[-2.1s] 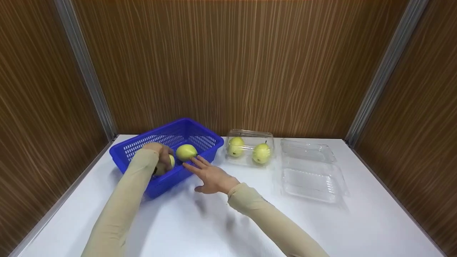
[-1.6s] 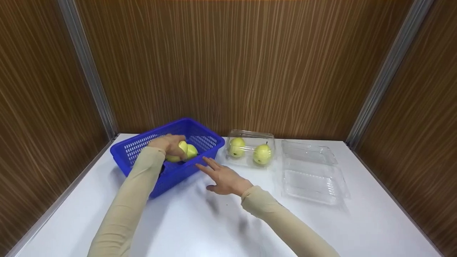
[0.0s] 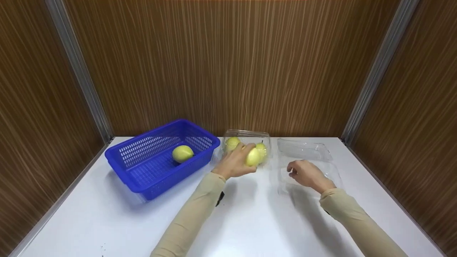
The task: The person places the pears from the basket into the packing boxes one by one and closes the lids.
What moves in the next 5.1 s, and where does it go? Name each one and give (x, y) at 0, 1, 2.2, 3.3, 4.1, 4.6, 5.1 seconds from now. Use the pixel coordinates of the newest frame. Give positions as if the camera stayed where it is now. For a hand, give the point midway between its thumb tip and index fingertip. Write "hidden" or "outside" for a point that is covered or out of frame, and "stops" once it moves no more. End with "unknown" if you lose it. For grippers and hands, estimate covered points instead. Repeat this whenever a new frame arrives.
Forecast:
yellow pear: (252, 157) (283, 166) (286, 171) (271, 176) (254, 176) (251, 175) (246, 179)
clear plastic clamshell box: (308, 168) (306, 169) (304, 181) (295, 184) (276, 191) stops
left hand: (259, 155) (292, 162) (295, 171) (274, 173) (258, 171) (253, 167) (225, 139)
right hand: (294, 172) (322, 176) (296, 205) (301, 177) (281, 186) (276, 177) (241, 170)

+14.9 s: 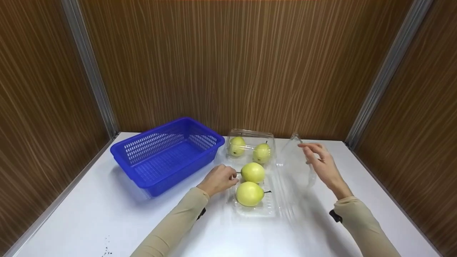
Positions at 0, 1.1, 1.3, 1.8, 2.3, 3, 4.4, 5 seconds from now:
yellow pear: (253, 173) (253, 173) (253, 173) (253, 173) (253, 173) (253, 173) (232, 174) (230, 176)
yellow pear: (250, 194) (250, 194) (250, 194) (250, 194) (250, 194) (250, 194) (254, 190) (255, 185)
clear plastic clamshell box: (275, 183) (261, 185) (258, 187) (256, 188) (257, 186) (256, 183) (248, 182) (246, 181)
left hand: (240, 178) (232, 160) (230, 162) (229, 163) (238, 155) (238, 159) (221, 174) (224, 182)
right hand: (306, 146) (249, 160) (242, 168) (238, 182) (242, 203) (237, 206) (267, 202) (279, 193)

